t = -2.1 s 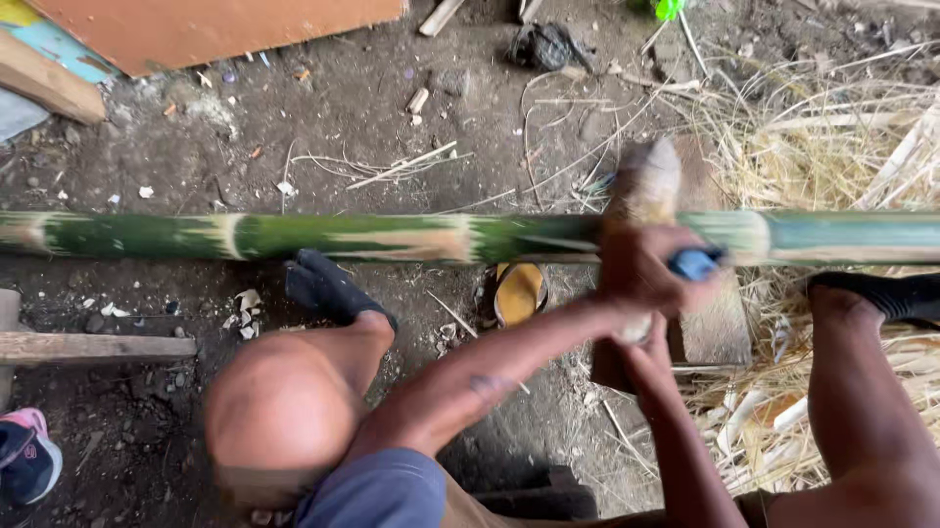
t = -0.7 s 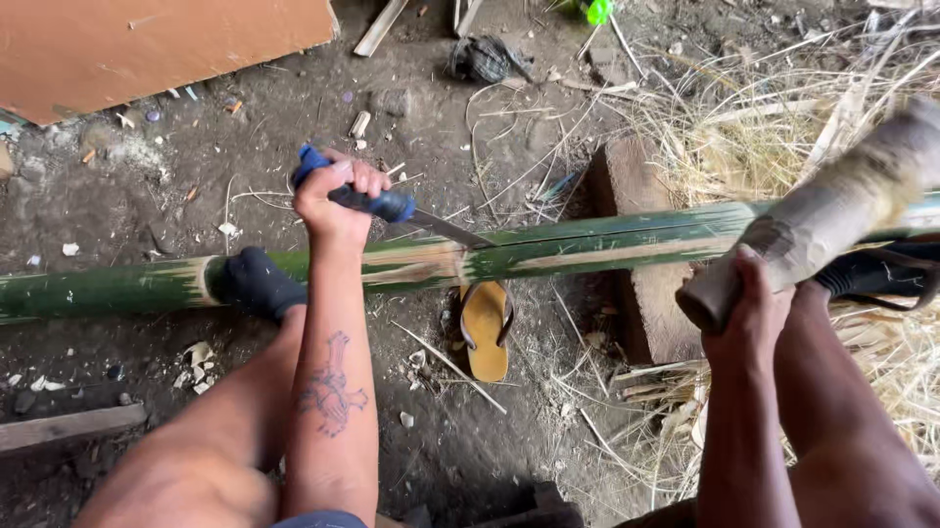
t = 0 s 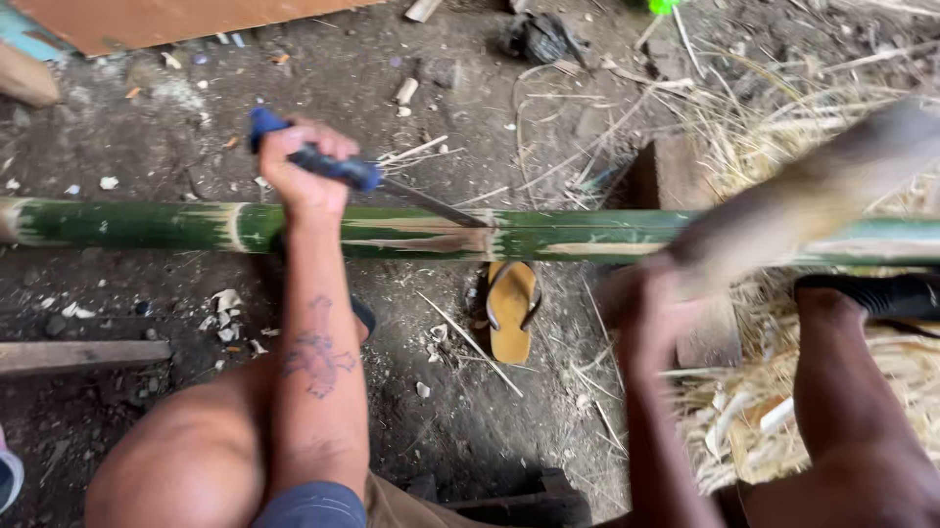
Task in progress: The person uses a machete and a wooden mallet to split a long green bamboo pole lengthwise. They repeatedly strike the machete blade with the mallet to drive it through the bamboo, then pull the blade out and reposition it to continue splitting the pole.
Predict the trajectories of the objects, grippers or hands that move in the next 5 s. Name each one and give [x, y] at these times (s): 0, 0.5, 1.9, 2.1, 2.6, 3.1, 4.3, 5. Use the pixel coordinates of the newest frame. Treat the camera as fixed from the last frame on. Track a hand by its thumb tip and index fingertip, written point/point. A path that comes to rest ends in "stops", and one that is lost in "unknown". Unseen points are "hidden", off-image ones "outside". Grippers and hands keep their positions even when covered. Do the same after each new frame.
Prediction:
machete with blue handle: [370, 179] [579, 216] [480, 146] [484, 124] [439, 99] [289, 163] [692, 160] [646, 117]
wooden log mallet: [778, 213] [594, 272] [695, 242] [527, 254] [453, 259] [578, 227] [808, 268] [785, 233]
left hand: [302, 129]/[310, 132] [621, 206]/[605, 197] [460, 68]/[468, 81] [513, 89]/[508, 100] [449, 89]/[446, 104] [202, 90]/[218, 98] [664, 108]/[660, 106] [677, 67]/[675, 78]
right hand: [571, 269]/[596, 258] [569, 328]/[599, 302] [627, 256]/[633, 251] [513, 310]/[515, 302] [447, 292]/[466, 273] [462, 265]/[483, 259] [754, 311]/[748, 313] [782, 306]/[747, 296]

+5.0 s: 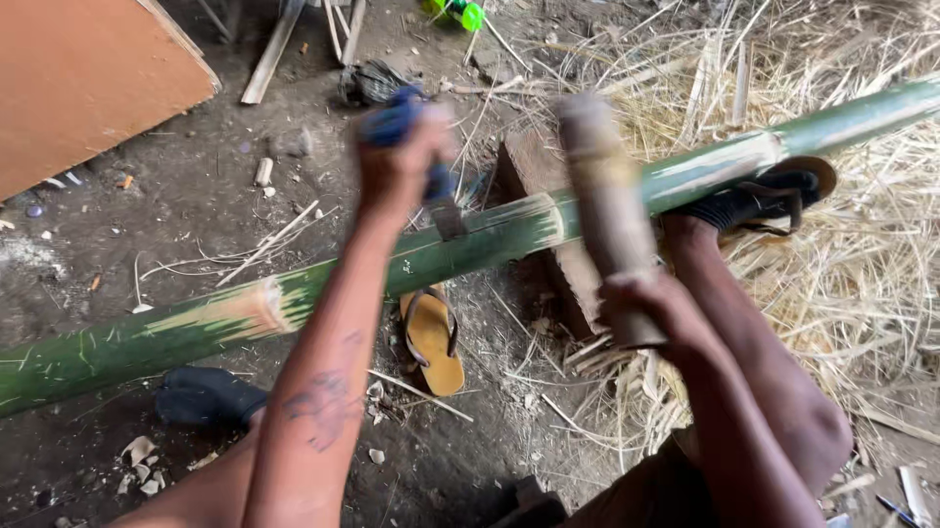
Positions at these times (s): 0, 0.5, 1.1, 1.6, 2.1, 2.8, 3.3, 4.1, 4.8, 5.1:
machete with blue handle: [432, 176] [425, 163] [380, 181] [520, 257] [499, 179] [368, 196] [202, 208] outside outside outside
wooden log mallet: [609, 217] [455, 306] [382, 333] [525, 295] [447, 283] [429, 318] [276, 359] [247, 348] outside [14, 477]
left hand: [433, 128]/[440, 135] [437, 148]/[421, 149] [410, 186]/[400, 188] [536, 257]/[525, 243] [524, 178]/[512, 188] [389, 191]/[386, 190] [229, 206]/[221, 215] outside outside outside
right hand: [632, 283]/[609, 280] [481, 353]/[479, 333] [415, 384]/[421, 355] [539, 329]/[546, 306] [499, 340]/[504, 320] [458, 365]/[456, 351] [321, 407]/[325, 395] [299, 399]/[301, 393] [2, 507]/[23, 514] [77, 499]/[110, 498]

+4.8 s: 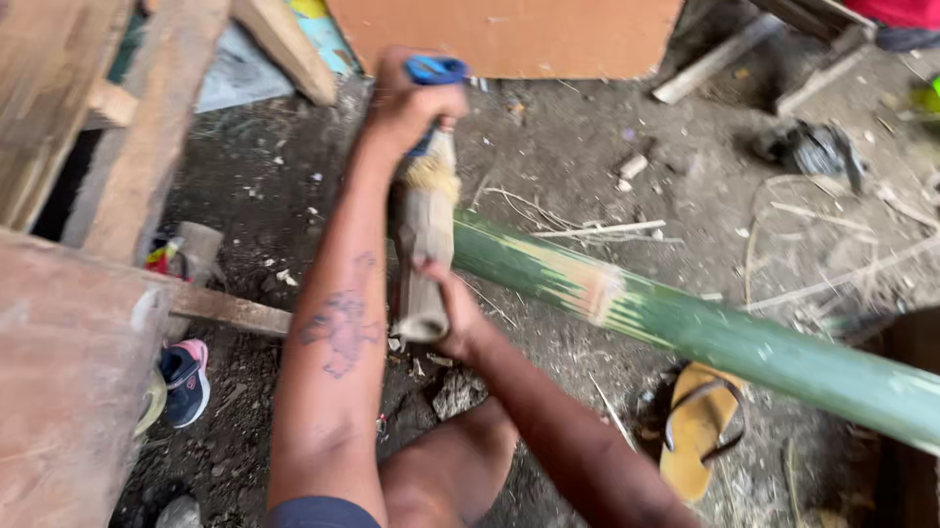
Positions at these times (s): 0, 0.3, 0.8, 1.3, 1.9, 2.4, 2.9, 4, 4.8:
machete with blue handle: [426, 110] [462, 126] [723, 139] outside outside outside outside [794, 277] outside
wooden log mallet: [426, 235] [451, 257] [758, 349] [899, 521] outside outside outside stops
long green bamboo pole: [683, 326] [683, 326] [683, 326] [683, 326] [683, 326] [683, 326] [683, 326] [734, 324] [844, 390]
left hand: [456, 104]/[460, 95] [500, 129]/[498, 116] [857, 242]/[850, 226] outside outside outside outside [664, 305]/[688, 307] [828, 428]/[873, 367]
right hand: [422, 265]/[408, 274] [446, 295]/[436, 304] [727, 425]/[770, 393] [913, 495]/[888, 484] outside outside outside [769, 317]/[792, 314] [937, 375]/outside

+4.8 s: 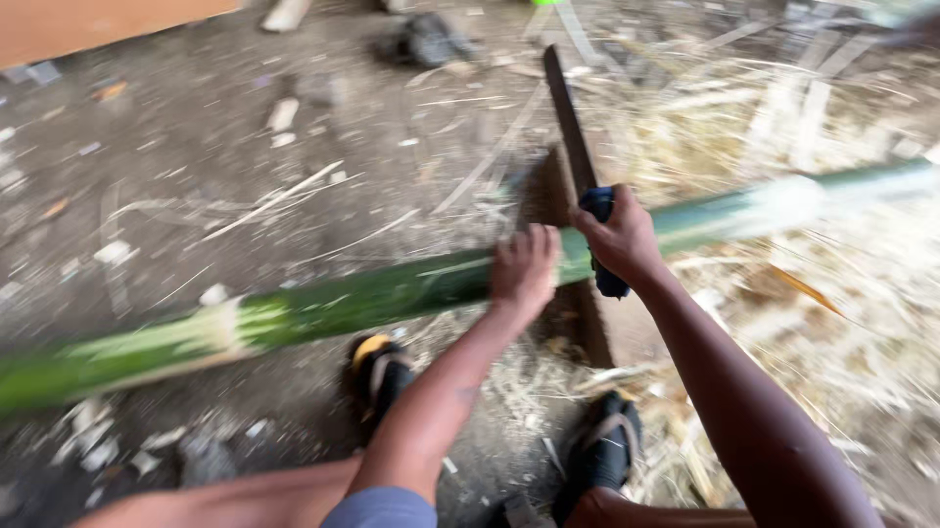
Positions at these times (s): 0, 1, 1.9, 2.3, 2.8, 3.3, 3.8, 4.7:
machete with blue handle: [587, 183] [786, 234] [804, 328] outside [802, 199] [872, 279] [856, 299] [844, 176]
wooden log mallet: outside outside outside outside outside [806, 276] [790, 255] outside
long green bamboo pole: [514, 267] [544, 258] [544, 228] stops
left hand: [543, 282]/[549, 218] [603, 287]/[602, 221] [791, 365]/[834, 366] [914, 392]/outside [819, 202]/[821, 166] [911, 351]/[895, 340] [884, 390]/[884, 391] [874, 193]/[875, 180]
right hand: [577, 210]/[606, 206] [773, 259]/[774, 257] [797, 393]/[762, 372] [681, 492]/outside outside [758, 343]/[778, 331] [737, 342]/[758, 324] [933, 313]/outside

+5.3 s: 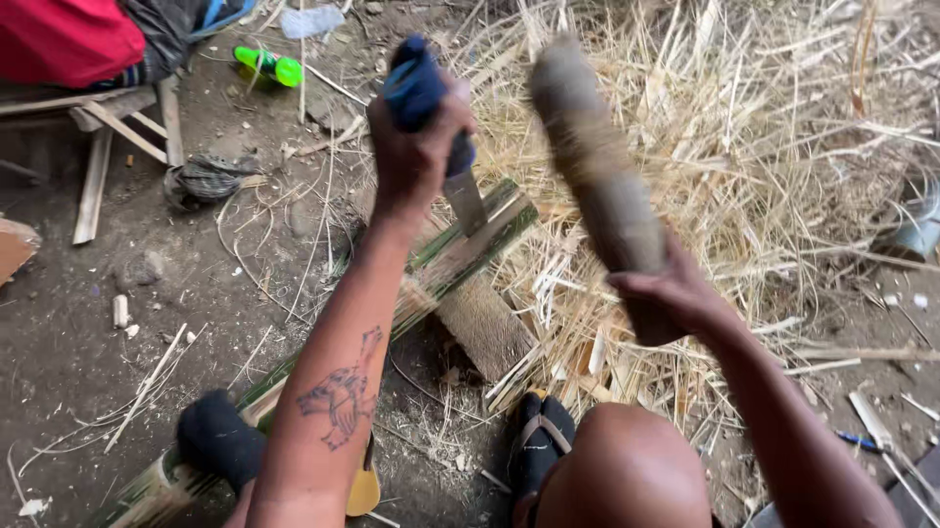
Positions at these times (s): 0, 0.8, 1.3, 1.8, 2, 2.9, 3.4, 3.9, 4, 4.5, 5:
machete with blue handle: [448, 154] [315, 282] [361, 306] [588, 295] [594, 274] [581, 272] [575, 265] [541, 130] [490, 115] [342, 180] [255, 247]
wooden log mallet: [605, 191] [559, 232] [599, 231] [575, 207] [569, 186] [566, 203] [576, 206] [515, 233] [521, 246] [421, 302] [550, 218]
left hand: [459, 104]/[453, 107] [332, 262]/[334, 267] [374, 297]/[371, 286] [679, 400]/[671, 382] [674, 375]/[671, 352] [656, 367]/[652, 340] [639, 336]/[630, 318] [560, 115]/[547, 121] [525, 112]/[514, 128] [361, 175]/[359, 181] [286, 214]/[296, 223]
right hand: [616, 282]/[654, 228] [595, 290]/[627, 219] [619, 274]/[671, 236] [562, 238]/[577, 202] [578, 260]/[589, 225] [598, 254]/[593, 232] [583, 301]/[601, 264] [561, 280]/[597, 217] [536, 308]/[566, 234] [448, 329]/[486, 245] [551, 281]/[591, 228]

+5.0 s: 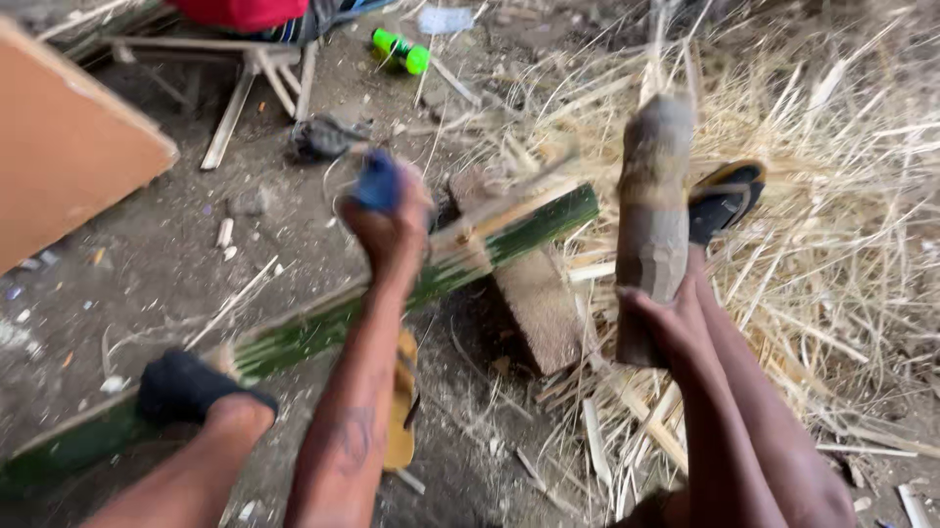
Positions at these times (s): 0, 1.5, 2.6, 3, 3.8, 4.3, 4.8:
machete with blue handle: [389, 198] [637, 259] [432, 163] [572, 272] [649, 283] [550, 179] [494, 173]
wooden log mallet: [652, 227] [678, 245] [487, 274] [628, 251] [617, 268] [791, 209] [654, 195]
left hand: [424, 176]/[426, 187] [689, 313]/[678, 296] [451, 127]/[445, 134] [644, 323]/[631, 302] [712, 356]/[723, 333] [574, 157]/[579, 160] [521, 153]/[517, 155]
right hand: [621, 300]/[662, 264] [665, 302]/[676, 291] [500, 332]/[548, 279] [616, 312]/[635, 285] [637, 296]/[657, 265] [727, 237]/[758, 222] [635, 272]/[661, 251]

